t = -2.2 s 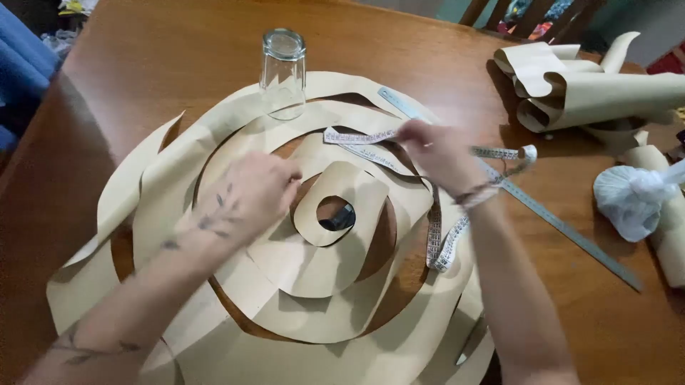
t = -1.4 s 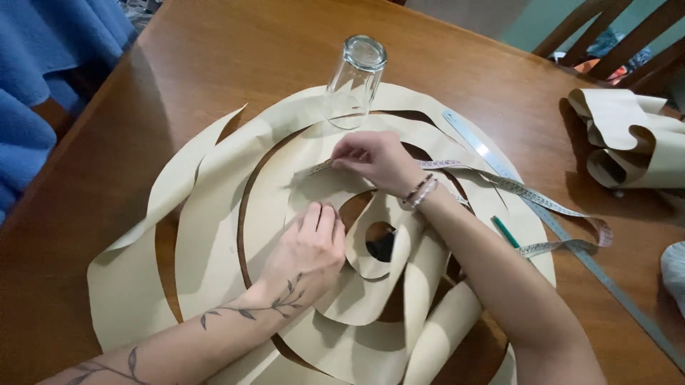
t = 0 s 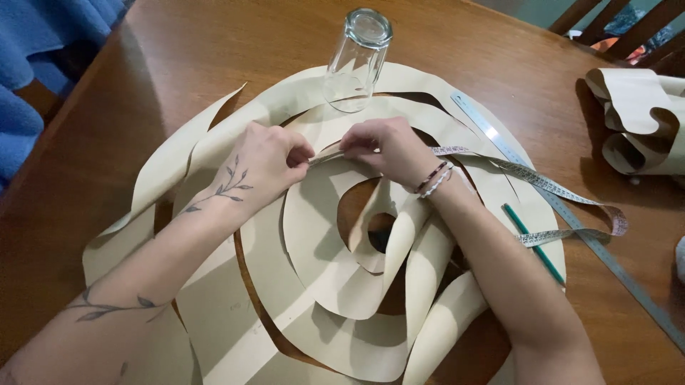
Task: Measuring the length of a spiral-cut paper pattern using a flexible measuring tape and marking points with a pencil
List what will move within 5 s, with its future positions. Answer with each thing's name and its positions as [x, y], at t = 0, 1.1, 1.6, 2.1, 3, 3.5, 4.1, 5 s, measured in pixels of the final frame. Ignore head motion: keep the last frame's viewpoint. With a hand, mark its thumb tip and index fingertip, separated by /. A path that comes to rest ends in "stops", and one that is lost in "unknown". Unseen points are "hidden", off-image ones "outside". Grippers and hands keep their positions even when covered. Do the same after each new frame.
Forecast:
white measuring tape: [503, 166] [533, 173] [525, 169] [520, 168] [519, 169] [516, 168] [517, 168] [510, 167]
left hand: [301, 166]/[311, 162] [305, 167]/[305, 175] [302, 171]/[309, 178] [303, 175]/[314, 179] [302, 171]/[333, 168] stops
right hand: [345, 155]/[341, 149] [425, 168]/[412, 163] [426, 177]/[411, 170] [415, 182]/[390, 161] [431, 178]/[391, 161] [423, 182]/[386, 163] [426, 185]/[389, 162] [437, 192]/[392, 161]

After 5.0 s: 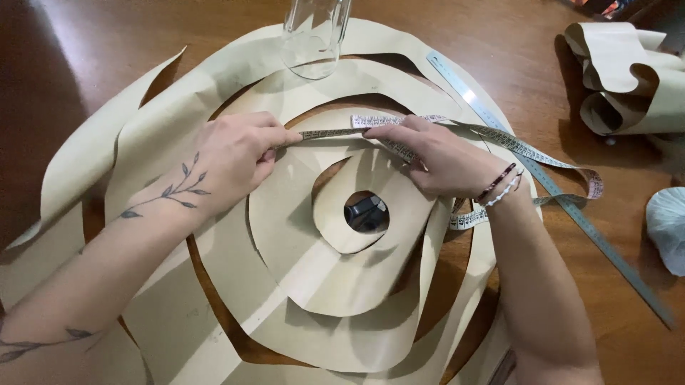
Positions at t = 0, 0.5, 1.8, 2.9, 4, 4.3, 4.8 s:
white measuring tape: [492, 135] [490, 135] [465, 136] [469, 134] [506, 136] [505, 132] [513, 132]
left hand: [266, 151]/[298, 142] [267, 152]/[298, 145] [257, 147]/[286, 144] [263, 146]/[288, 143] [311, 124]/[312, 124] [313, 127]/[311, 110] [313, 128]/[314, 116]
right hand: [413, 166]/[363, 134] [411, 161]/[377, 137] [315, 128]/[314, 130] [322, 132]/[320, 134] [326, 135]/[326, 129] [374, 135]/[369, 122] [376, 139]/[373, 134]

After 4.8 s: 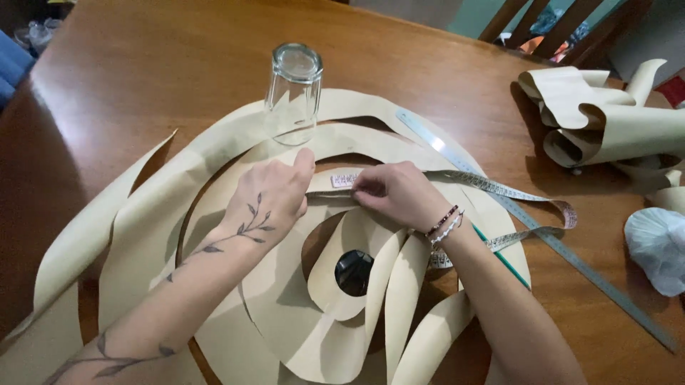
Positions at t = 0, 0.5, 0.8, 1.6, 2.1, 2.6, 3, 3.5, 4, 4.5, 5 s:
white measuring tape: [476, 182] [476, 181] [488, 184] [486, 179] [476, 178] [481, 180] [484, 182] [505, 205] outside [323, 332] [321, 332]
left hand: [295, 192]/[295, 182] [294, 194]/[295, 184] [344, 190]/[345, 176] [345, 194]/[354, 172] [346, 193]/[352, 173] [343, 192]/[351, 174] [343, 194]/[351, 175] [369, 178]/[369, 171] outside outside outside
right hand: [355, 196]/[351, 190] [350, 197]/[356, 196] [351, 200]/[353, 196] [406, 228]/[393, 197] [392, 274]/[381, 268] [403, 210]/[392, 185] [405, 209]/[395, 190] [419, 194]/[404, 182] [430, 348]/[413, 342] outside outside

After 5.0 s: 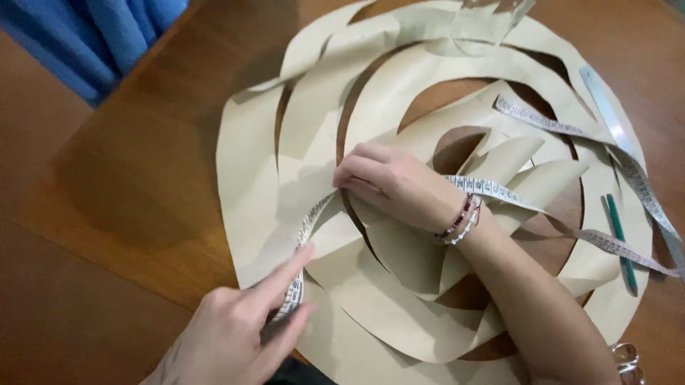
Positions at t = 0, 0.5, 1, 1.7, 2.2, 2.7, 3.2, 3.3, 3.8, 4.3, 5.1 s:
white measuring tape: [487, 188] [486, 186] [484, 186] [487, 185] [459, 179] [463, 182] [468, 184] [469, 185] [463, 184] [470, 184] [474, 185]
left hand: [307, 312]/[311, 244] [309, 224]/[328, 219] [321, 189]/[338, 193] [323, 199]/[324, 205] [318, 180]/[321, 200] [312, 181]/[331, 197] [321, 184]/[340, 196] [321, 187]/[335, 194] [325, 198]/[335, 193] [330, 217]/[336, 193] [358, 245]/[338, 198]
right hand: [345, 180]/[340, 184] [355, 181]/[345, 185] [362, 173]/[352, 171] [359, 176]/[353, 168] [300, 375]/[338, 326] [348, 337]/[348, 328] [362, 334]/[356, 323] [366, 344]/[357, 325] [403, 361]/[361, 333] [399, 369]/[377, 343] [395, 354]/[386, 347]

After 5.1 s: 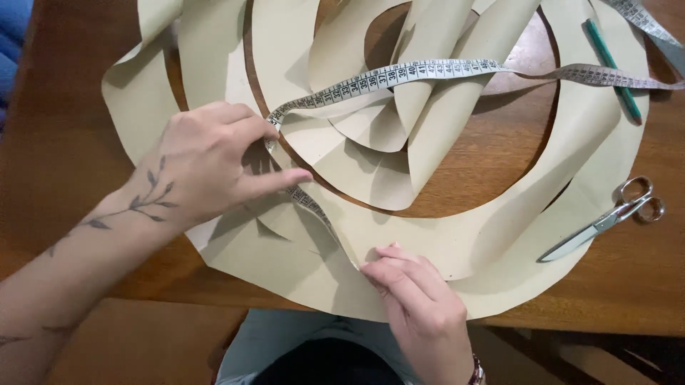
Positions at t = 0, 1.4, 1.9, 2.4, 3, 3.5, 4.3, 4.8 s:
white measuring tape: [417, 71] [401, 57] [394, 61] stops
green pencil: [612, 71] hidden [340, 174] [330, 180] [334, 142] [339, 137] [344, 180] [364, 195]
left hand: [307, 181]/[274, 143] [240, 195]/[238, 172] [283, 238]/[246, 179] [294, 253]/[211, 138] [293, 249]/[211, 136] [294, 249]/[212, 138] [294, 252]/[218, 139] [289, 248]/[226, 140]

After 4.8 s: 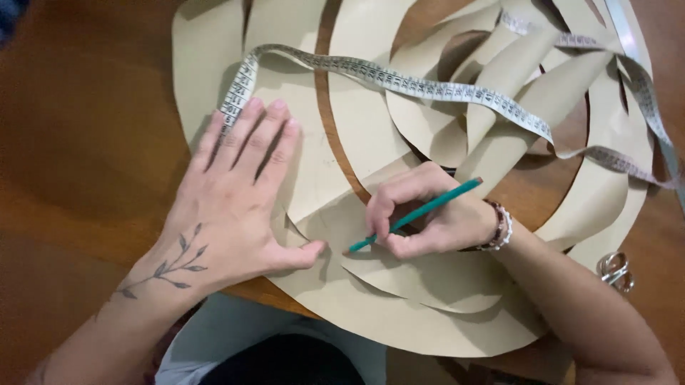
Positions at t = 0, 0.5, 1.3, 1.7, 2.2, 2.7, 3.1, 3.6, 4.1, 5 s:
white measuring tape: [449, 92] [449, 92] [449, 92] [449, 92] [455, 81] [471, 91] [472, 89] [442, 89] [424, 93] [431, 94]
green pencil: [413, 215] [415, 226] [425, 226] [587, 127] [580, 173] [584, 163] stops
left hand: [324, 249]/[296, 121] [326, 253]/[301, 120] [325, 257]/[302, 121] [316, 257]/[297, 145] [258, 115]/[252, 59] [392, 233]/[412, 238] [362, 249]/[339, 240] [319, 215]/[311, 208] [302, 201]/[311, 204] [292, 193]/[308, 202]
right hand: [374, 237]/[383, 238] [404, 256]/[400, 257] [431, 267]/[432, 267] [596, 186]/[591, 154] [596, 226]/[615, 208] [313, 313]/[377, 293] [415, 298]/[405, 280] [381, 283]/[381, 276] [385, 281]/[382, 275] [382, 283]/[382, 267]

